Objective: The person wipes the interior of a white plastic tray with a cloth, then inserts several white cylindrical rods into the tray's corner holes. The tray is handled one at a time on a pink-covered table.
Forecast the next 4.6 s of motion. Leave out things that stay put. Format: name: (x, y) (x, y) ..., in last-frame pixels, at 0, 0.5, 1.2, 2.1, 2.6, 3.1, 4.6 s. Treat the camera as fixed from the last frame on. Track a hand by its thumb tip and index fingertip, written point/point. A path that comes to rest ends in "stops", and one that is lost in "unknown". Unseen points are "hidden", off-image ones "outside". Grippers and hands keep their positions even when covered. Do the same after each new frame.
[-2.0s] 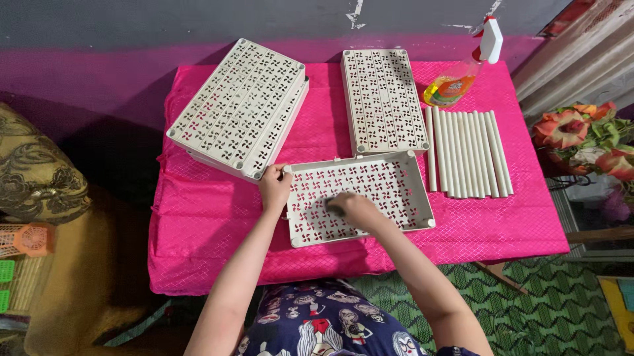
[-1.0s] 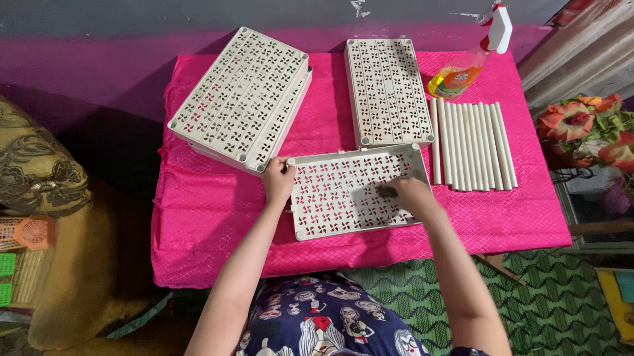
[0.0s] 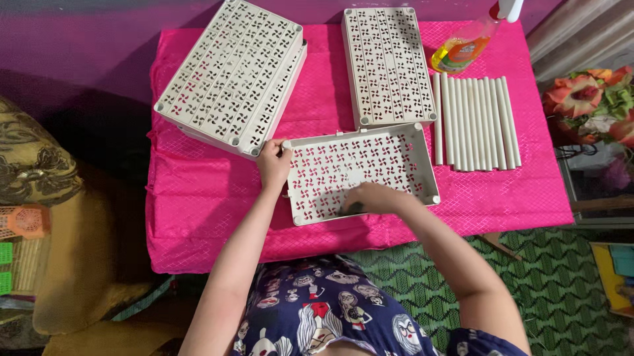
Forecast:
white perforated plastic tray: (359, 174) (358, 178) (337, 177) (337, 177) (345, 179) (343, 179) (339, 176)
dark cleaning cloth: (352, 208) (339, 210) (313, 167) (373, 145) (322, 180) (384, 139) (355, 198)
left hand: (288, 147)/(285, 142) (288, 147)/(285, 141) (265, 151)/(260, 144) (268, 150)/(264, 144) (273, 153)/(269, 146) (274, 152)/(270, 145) (268, 149)/(264, 142)
right hand: (361, 207)/(343, 211) (344, 213)/(330, 214) (324, 163)/(313, 156) (383, 152)/(382, 143) (331, 184)/(317, 173) (390, 152)/(392, 141) (373, 194)/(348, 193)

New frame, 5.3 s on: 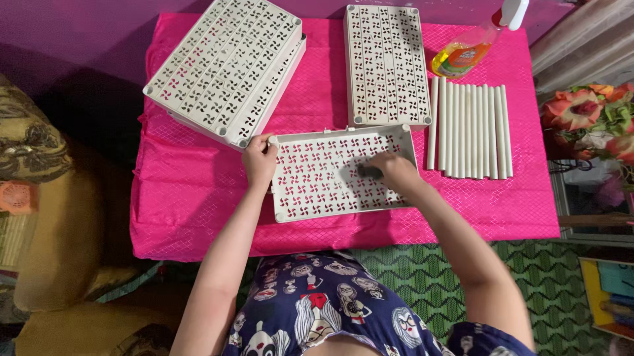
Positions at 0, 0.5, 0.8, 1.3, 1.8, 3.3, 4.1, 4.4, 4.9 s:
dark cleaning cloth: (369, 171) (378, 205) (351, 208) (388, 186) (389, 191) (371, 203) (339, 191) (352, 125) (318, 95)
right hand: (377, 174)/(368, 167) (384, 205)/(372, 206) (357, 204)/(339, 206) (392, 185)/(391, 182) (396, 184)/(392, 181) (375, 206)/(373, 201) (341, 192)/(332, 188) (359, 131)/(352, 120) (320, 107)/(320, 85)

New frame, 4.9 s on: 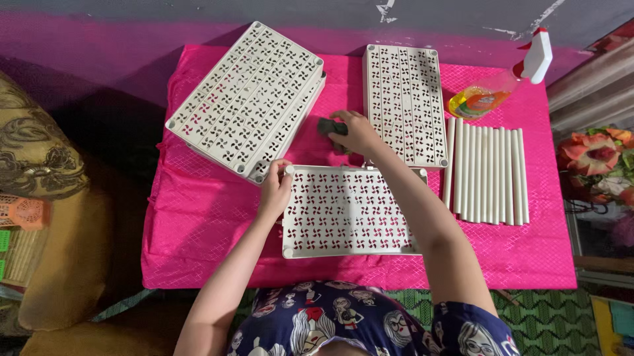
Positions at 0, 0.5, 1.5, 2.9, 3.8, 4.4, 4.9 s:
white perforated plastic tray: (355, 211) (350, 191) (349, 146) (299, 110) (276, 107) (269, 100) (269, 100)
dark cleaning cloth: (333, 129) (346, 122) stops
left hand: (290, 174)/(289, 164) (273, 164)/(272, 158) (284, 179)/(278, 173) (250, 140)/(245, 134) (235, 131)/(226, 124) (356, 188)/(356, 180) (334, 142)/(323, 122)
right hand: (332, 136)/(333, 115) (426, 161)/(433, 144) (381, 161)/(394, 137) (364, 157)/(365, 146) (333, 142)/(327, 134) (426, 148)/(437, 136) (420, 156)/(432, 137)

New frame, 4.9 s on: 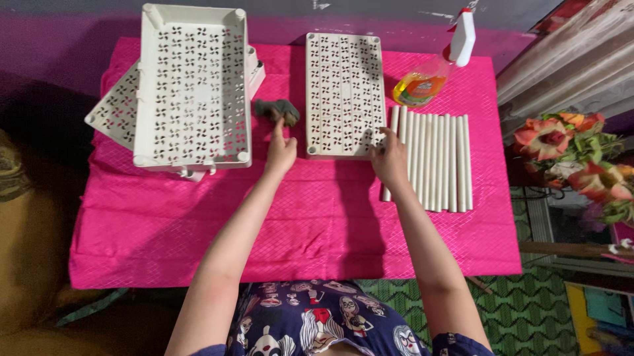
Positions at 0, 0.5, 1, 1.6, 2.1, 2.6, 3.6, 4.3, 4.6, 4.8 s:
white perforated plastic tray: (346, 95) (342, 102) (332, 130) (323, 211) (305, 203) (305, 204) (304, 213) stops
white cylindrical rod: (393, 124) (393, 124) (393, 124) (393, 124) (393, 124) (393, 124) (362, 129) (384, 155) (418, 141) (427, 142)
left hand: (292, 138)/(281, 118) (309, 153)/(298, 150) (285, 166)/(290, 163) (254, 184)/(260, 172) (252, 173)/(238, 160) (253, 174)/(246, 162) (304, 171)/(303, 153) (350, 174)/(348, 162) (333, 175)/(326, 149) (322, 181)/(313, 157)
right hand: (373, 148)/(383, 129) (363, 157)/(375, 136) (372, 167)/(382, 152) (391, 177)/(391, 177) (375, 183)/(376, 187) (383, 172)/(391, 177) (379, 168)/(382, 162) (380, 166)/(380, 144) (415, 142)/(411, 136) (423, 142)/(423, 137)

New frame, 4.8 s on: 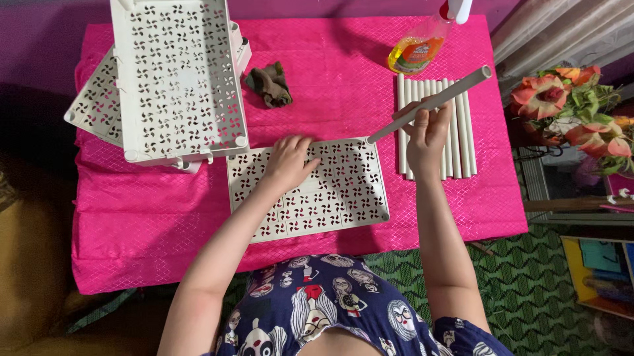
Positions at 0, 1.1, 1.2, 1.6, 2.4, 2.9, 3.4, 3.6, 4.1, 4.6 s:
white cylindrical rod: (429, 106) (402, 119) (399, 121) (401, 115) (397, 118) (398, 114) (396, 110) (395, 111) (395, 107) (410, 77)
left hand: (319, 160)/(308, 136) (317, 166)/(307, 141) (318, 166)/(308, 141) (317, 164)/(307, 140) (315, 165)/(306, 141) (316, 165)/(306, 140) (316, 165)/(306, 142) (317, 166)/(307, 141) (317, 163)/(305, 139) (288, 175)/(275, 153)
right hand: (423, 108)/(423, 103) (385, 119)/(385, 124) (378, 115)/(379, 129) (381, 107)/(375, 132) (374, 119)/(375, 132) (375, 114)/(378, 132) (371, 115)/(376, 129) (368, 118)/(374, 135) (367, 133)/(362, 123) (366, 156)/(379, 130)

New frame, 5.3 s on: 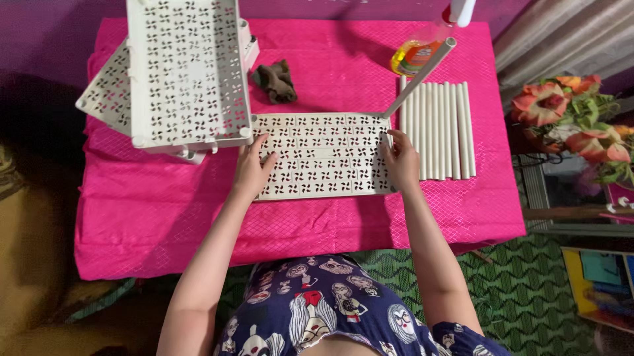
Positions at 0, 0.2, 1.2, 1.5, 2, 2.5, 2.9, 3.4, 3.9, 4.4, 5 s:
white cylindrical rod: (410, 124) (410, 124) (427, 121) (441, 137) (499, 185) (555, 206) (524, 177) (529, 193) (493, 189) (483, 187) (459, 185)
left hand: (276, 155)/(265, 134) (278, 156)/(270, 138) (298, 164)/(297, 155) (320, 165)/(320, 159) (369, 168)/(372, 153) (382, 163)/(380, 153) (378, 170)/(375, 159) (339, 171)/(336, 154) (341, 174)/(333, 155) (344, 174)/(331, 155) (345, 175)/(333, 149)
right hand: (385, 144)/(391, 130) (405, 136)/(410, 133) (416, 131)/(422, 138) (431, 145)/(431, 140) (451, 181)/(447, 176) (465, 167)/(451, 170) (431, 160)/(427, 150) (423, 166)/(426, 159) (406, 174)/(410, 165) (400, 170)/(402, 171) (407, 163)/(400, 177)

